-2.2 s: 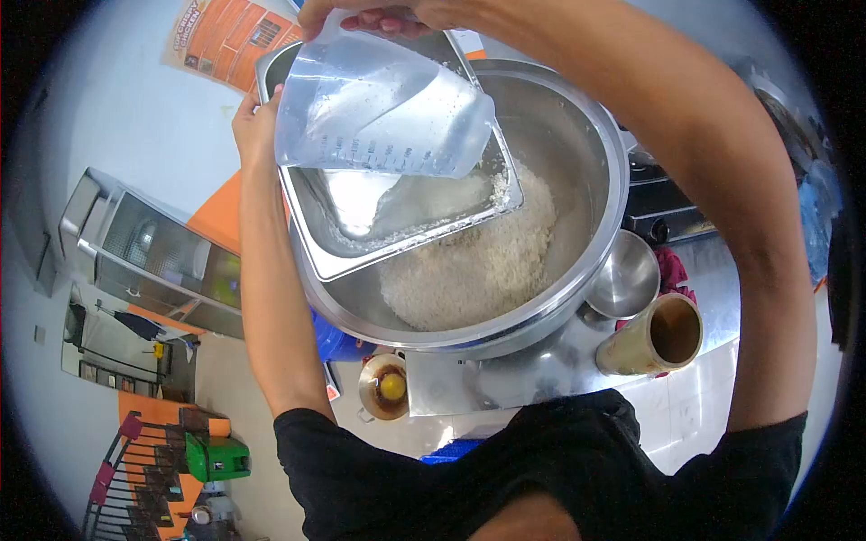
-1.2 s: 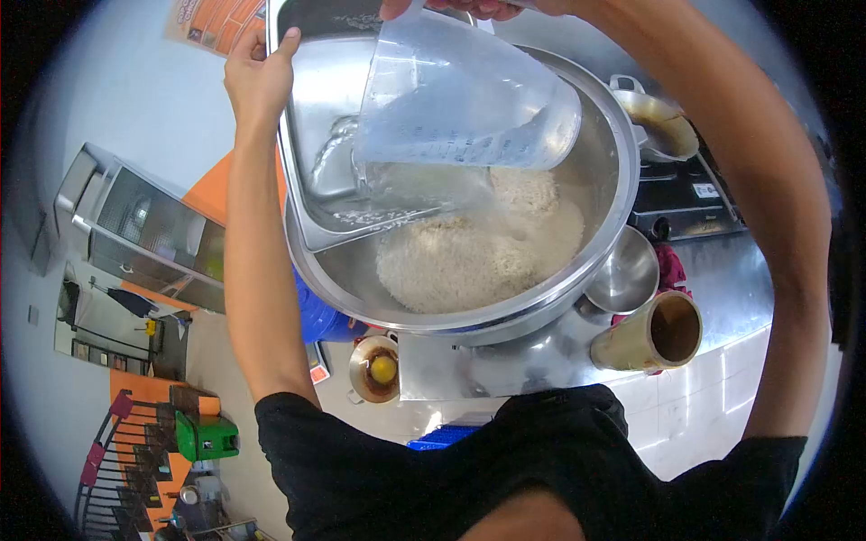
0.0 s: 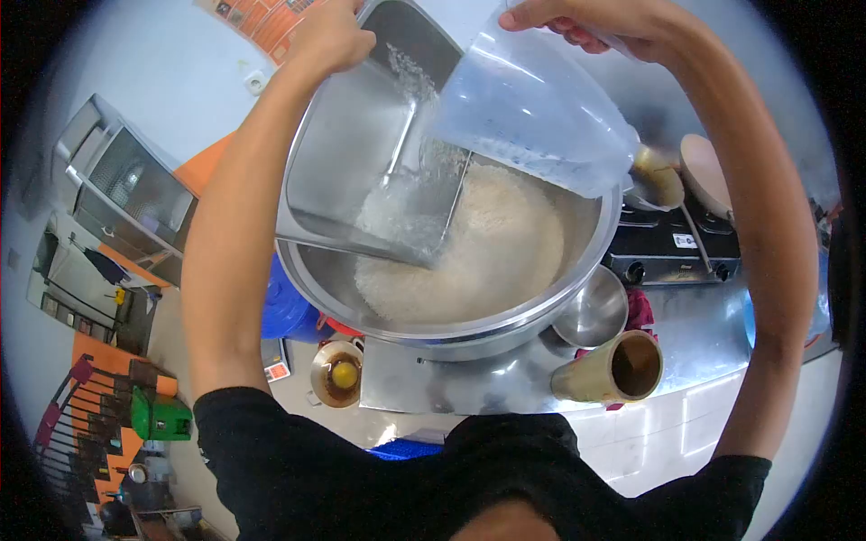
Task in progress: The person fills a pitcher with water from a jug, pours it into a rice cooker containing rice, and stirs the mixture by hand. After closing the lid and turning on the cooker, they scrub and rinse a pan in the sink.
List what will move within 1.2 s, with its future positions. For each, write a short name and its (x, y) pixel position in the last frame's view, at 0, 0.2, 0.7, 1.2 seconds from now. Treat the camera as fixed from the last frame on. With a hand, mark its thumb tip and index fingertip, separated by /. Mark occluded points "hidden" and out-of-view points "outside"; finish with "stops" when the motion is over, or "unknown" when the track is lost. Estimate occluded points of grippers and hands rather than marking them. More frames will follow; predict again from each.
rectangular steel pan: (376, 142) (385, 152) (389, 159) (395, 176)
clear plastic measuring pitcher: (534, 108) (503, 83) (509, 62) (484, 49)
left hand: (355, 32)/(363, 17) (356, 38)/(355, 28) (356, 46)/(347, 41) (356, 57)/(352, 57)
right hand: (516, 22)/(552, 36) outside/(537, 4) outside outside

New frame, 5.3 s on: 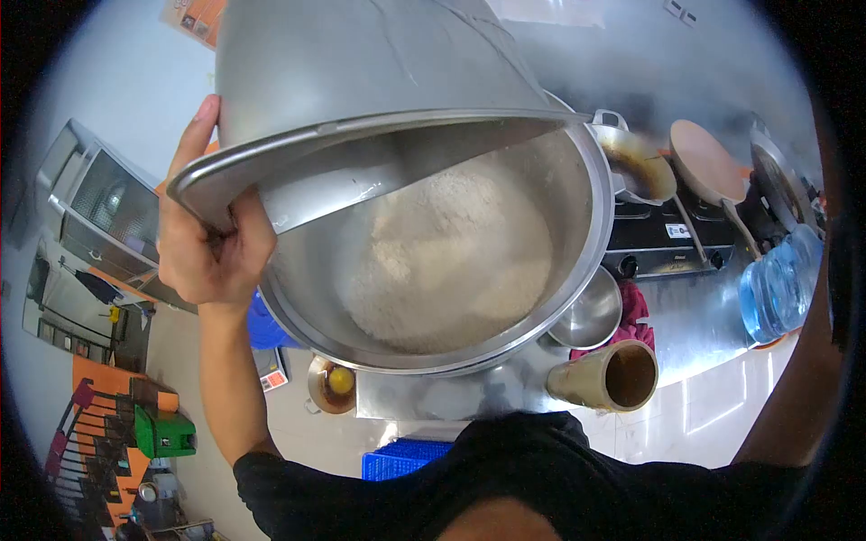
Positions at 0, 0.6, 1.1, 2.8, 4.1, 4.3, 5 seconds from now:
rectangular steel pan: hidden hidden (447, 159) (263, 317) hidden hidden hidden
clear plastic measuring pitcher: hidden hidden hidden hidden (727, 298) (736, 328) (732, 300)
large blue water jug: (781, 287) (781, 287) (781, 287) (781, 287) (781, 287) (781, 287) (786, 304)

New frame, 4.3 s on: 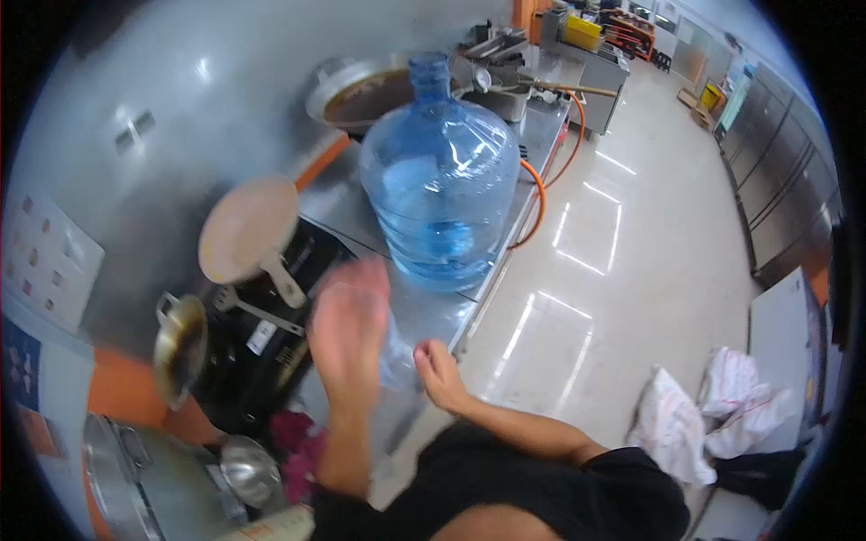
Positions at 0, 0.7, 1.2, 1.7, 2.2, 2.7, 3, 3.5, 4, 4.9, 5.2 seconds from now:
clear plastic measuring pitcher: (394, 345) (353, 334) stops
large blue water jug: (440, 183) (475, 202) (547, 217) (522, 240) (493, 240) (487, 226) (484, 226) (474, 193) stops
left hand: (378, 290)/(366, 264) (546, 128)/(506, 106) (599, 157)/(558, 129) (442, 245)/(418, 241) (381, 286)/(369, 277) (375, 289)/(363, 282) (376, 291)/(366, 284) (379, 267)/(371, 264) stops
right hand: (416, 352)/(421, 352) (501, 237)/(482, 247) (572, 220)/(551, 228) (628, 187)/(606, 191) (607, 145)/(593, 153) (604, 104)/(596, 111) (595, 100)/(584, 108) (559, 70)/(553, 74) (548, 65)/(544, 75) (548, 72)/(544, 80) (541, 72)/(533, 79)

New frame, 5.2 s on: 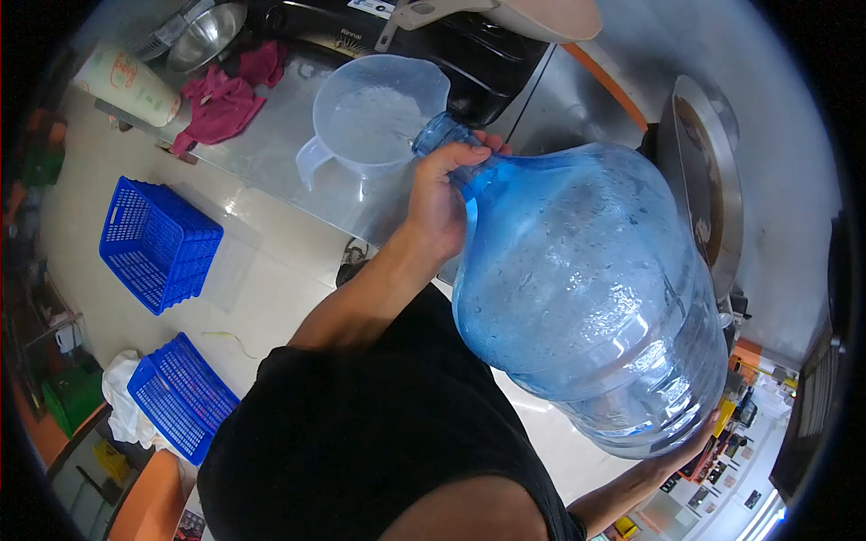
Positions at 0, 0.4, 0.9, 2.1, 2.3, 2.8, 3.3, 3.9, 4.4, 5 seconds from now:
clear plastic measuring pitcher: (377, 115) (377, 115) (377, 115) (377, 115) (377, 115) (377, 115) (380, 115) (337, 142) hidden hidden
large blue water jug: (590, 289) (585, 286) (580, 278) (581, 242) (604, 240) (627, 248) (592, 249) stops
left hand: (477, 147)/(483, 136) (478, 146)/(482, 134) (484, 142)/(484, 128) (747, 171)/(719, 135) (789, 223)/(772, 184) (752, 303)/(753, 255) (172, 419)/(200, 413) (30, 256)/(48, 263) unknown
right hand: (718, 415)/(709, 395) (714, 405)/(701, 388) (706, 394)/(693, 376) (617, 353)/(608, 325) (609, 342)/(597, 313) (440, 317)/(438, 300) (323, 168)/(329, 163) (339, 184)/(328, 213) unknown

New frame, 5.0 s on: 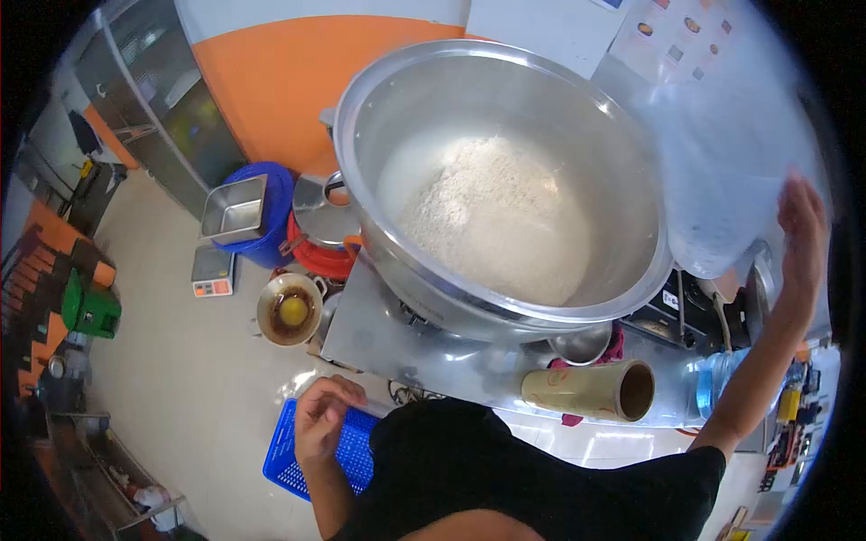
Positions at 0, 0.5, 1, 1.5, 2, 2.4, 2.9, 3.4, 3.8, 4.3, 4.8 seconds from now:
clear plastic measuring pitcher: (717, 169) (675, 139) (629, 118) (740, 376) (657, 373) hidden hidden hidden hidden hidden hidden
left hand: (332, 417)/(348, 398) (304, 350)/(310, 348) (305, 343)/(312, 343) (334, 331)/(338, 328) (383, 324)/(345, 290) (421, 328)/(364, 266) (419, 316)/(373, 255) (411, 308)/(369, 248) (410, 307)/(369, 242) (405, 317)/(387, 262) (397, 320)/(371, 259)
right hand: (790, 175)/(783, 168) (696, 112)/(719, 123) (638, 195)/(653, 181) (744, 423)/(750, 419) (683, 398)/(677, 406) (547, 207)/(558, 186) (426, 233)/(428, 202) (532, 205)/(530, 193) (519, 261)/(543, 230) (481, 195)/(478, 196) (421, 205)/(420, 185)

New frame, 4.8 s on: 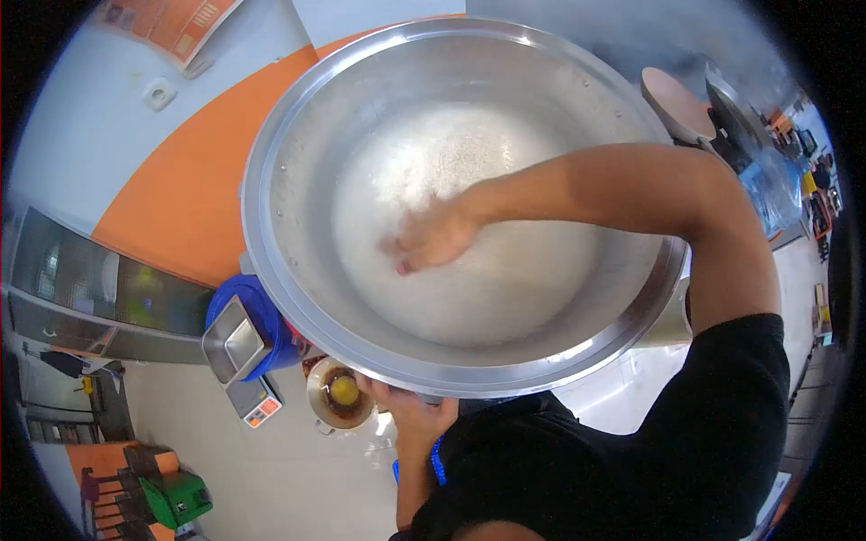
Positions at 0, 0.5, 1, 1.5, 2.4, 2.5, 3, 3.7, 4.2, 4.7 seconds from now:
steel rice cooker lid with black handle: (294, 293) (294, 293) (294, 293) (294, 293) (254, 284) (244, 289) (170, 323) (79, 269) (497, 199) (640, 227)
left hand: (450, 380)/(391, 352) (459, 373)/(389, 360) (413, 376)/(381, 364) (293, 288)/(286, 280) (248, 279)/(245, 271) (234, 283)/(230, 273) (145, 323)/(139, 314) (28, 271)/(24, 261) (224, 17)/(218, 7) (444, 54)/(431, 37)
right hand: (399, 270)/(382, 242) (498, 263)/(488, 254) (465, 294)/(444, 262) (506, 191)/(495, 188) (507, 48)/(482, 23) (526, 159)/(514, 122) (539, 286)/(502, 264) (735, 153)/(741, 135) (686, 405)/(681, 390) (543, 415)/(545, 412)

